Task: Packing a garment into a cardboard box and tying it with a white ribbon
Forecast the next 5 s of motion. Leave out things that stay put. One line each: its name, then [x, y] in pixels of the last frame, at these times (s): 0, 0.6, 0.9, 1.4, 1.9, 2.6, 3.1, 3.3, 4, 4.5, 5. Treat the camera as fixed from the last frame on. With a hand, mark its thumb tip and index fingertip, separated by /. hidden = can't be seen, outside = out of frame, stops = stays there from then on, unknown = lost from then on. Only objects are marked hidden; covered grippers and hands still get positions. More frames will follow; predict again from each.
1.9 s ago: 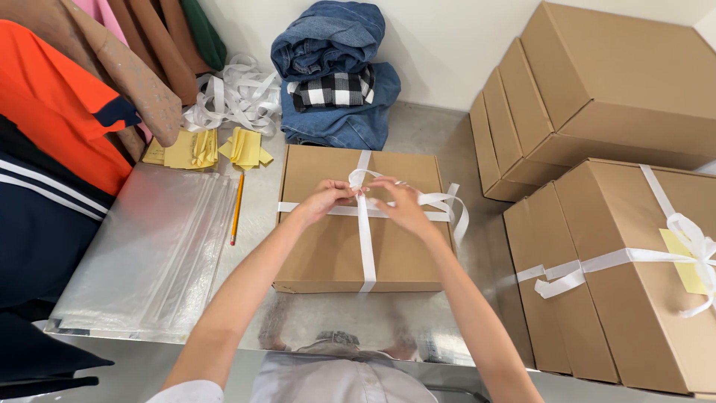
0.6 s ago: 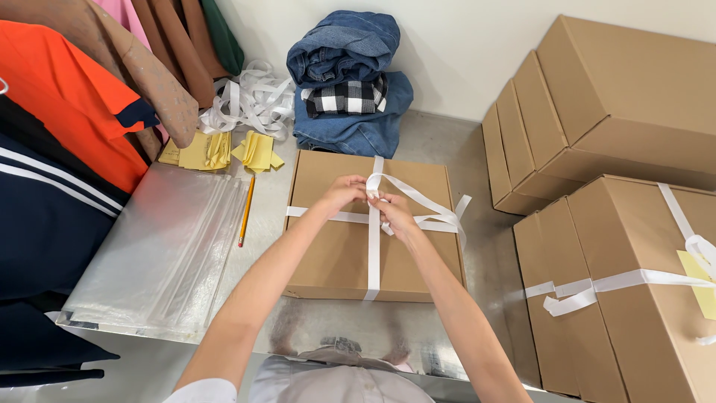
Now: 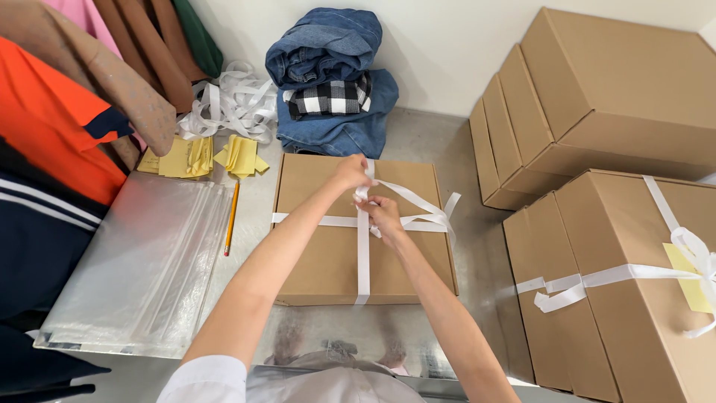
left hand: [373, 185]/[367, 169] [317, 187]/[318, 189] [333, 204]/[332, 207] [327, 204]/[325, 206] [318, 201]/[318, 201] [254, 190]/[226, 187] [352, 204]/[356, 194] [357, 207]/[356, 197] [352, 201]/[351, 198] [347, 217]/[345, 217] [338, 211]/[334, 211]
right hand: [353, 198]/[357, 202] [372, 202]/[376, 200] [384, 217]/[385, 214] [390, 220]/[392, 214] [400, 219]/[386, 206] [406, 209]/[403, 202] [391, 211]/[395, 204] [385, 201]/[384, 204] [375, 204]/[376, 202] [381, 216]/[381, 219] [380, 218]/[380, 214]

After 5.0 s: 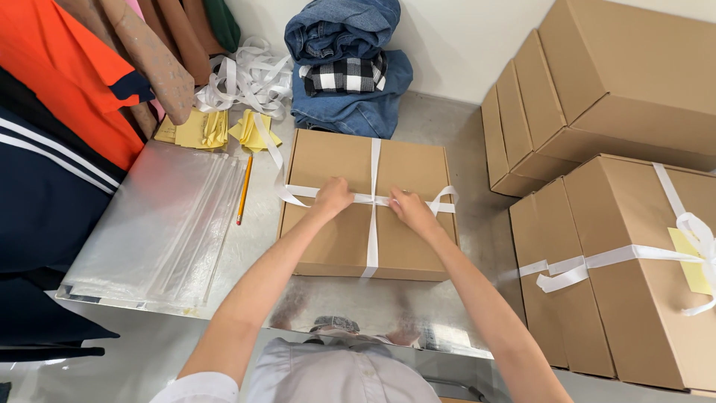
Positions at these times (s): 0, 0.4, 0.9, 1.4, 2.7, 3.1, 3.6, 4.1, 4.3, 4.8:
left hand: [350, 196]/[345, 196] [345, 195]/[342, 193] [356, 203]/[349, 206] [353, 181]/[355, 190] [334, 203]/[320, 202] [338, 223]/[337, 221] [359, 192]/[361, 195] [362, 191]/[368, 177] [376, 196]/[376, 172] [371, 193]/[376, 182]
right hand: [391, 205]/[392, 201] [388, 199]/[372, 199] [380, 203]/[368, 209] [379, 203]/[363, 206] [382, 205]/[363, 206] [383, 206]/[365, 206] [384, 207]/[369, 209] [387, 209]/[374, 213] [388, 209]/[378, 214] [391, 205]/[393, 203]

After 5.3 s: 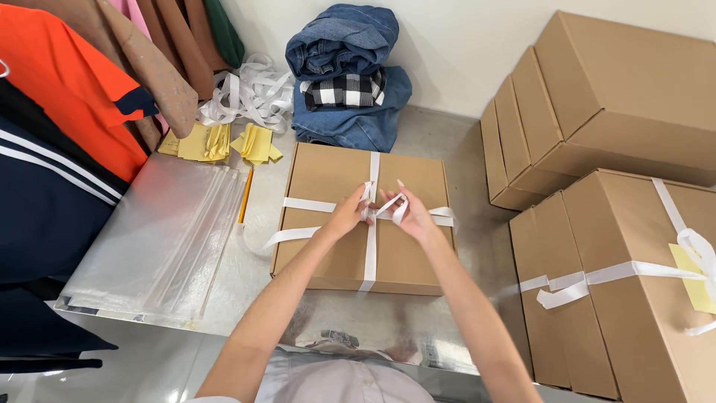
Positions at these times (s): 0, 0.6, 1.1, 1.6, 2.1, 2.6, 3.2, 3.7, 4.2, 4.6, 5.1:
left hand: [373, 201]/[375, 189] [370, 190]/[369, 176] [370, 203]/[371, 199] [368, 204]/[367, 201] [369, 203]/[362, 198] [361, 205]/[365, 204] [366, 191]/[369, 192] [368, 192]/[369, 204] [335, 203]/[333, 206] [326, 213]/[326, 213] [325, 209]/[322, 210]
right hand: [397, 182]/[394, 192] [389, 190]/[383, 183] [378, 192]/[388, 184] [380, 196]/[372, 195] [379, 190]/[377, 191] [377, 194]/[376, 202] [390, 204]/[380, 204] [387, 205]/[377, 208] [404, 206]/[399, 207] [416, 190]/[419, 188] [424, 184]/[418, 183]

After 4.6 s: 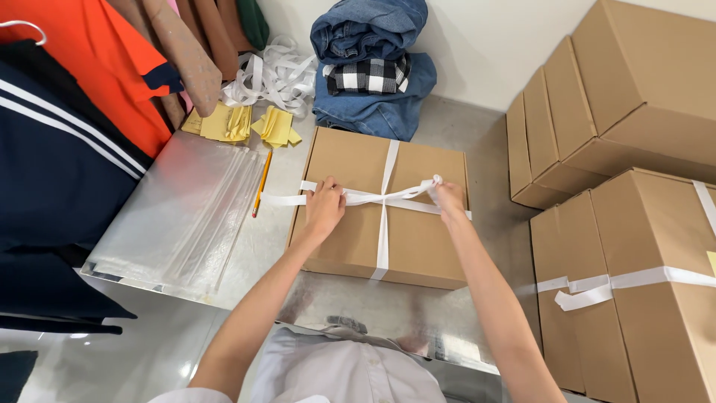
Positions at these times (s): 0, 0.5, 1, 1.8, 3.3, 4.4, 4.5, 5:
left hand: [341, 199]/[341, 199] [340, 195]/[337, 197] [351, 190]/[341, 182] [343, 180]/[340, 177] [357, 202]/[351, 185] [373, 230]/[370, 228] [377, 228]/[377, 230] [381, 234]/[381, 244]
right hand: [433, 183]/[436, 181] [442, 176]/[436, 175] [422, 182]/[429, 186] [440, 183]/[440, 186] [463, 188]/[458, 186] [449, 169]/[445, 165] [434, 179]/[432, 175] [415, 255]/[413, 253]

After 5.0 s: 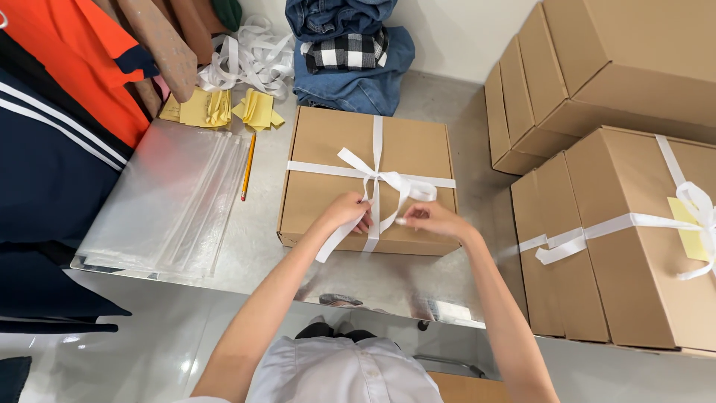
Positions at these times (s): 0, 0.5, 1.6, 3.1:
left hand: [370, 205]/[371, 215] [366, 178]/[360, 173] [386, 169]/[383, 165] [353, 178]/[345, 179]
right hand: [404, 222]/[402, 221] [398, 181]/[401, 186] [388, 218]/[387, 220] [405, 188]/[405, 158]

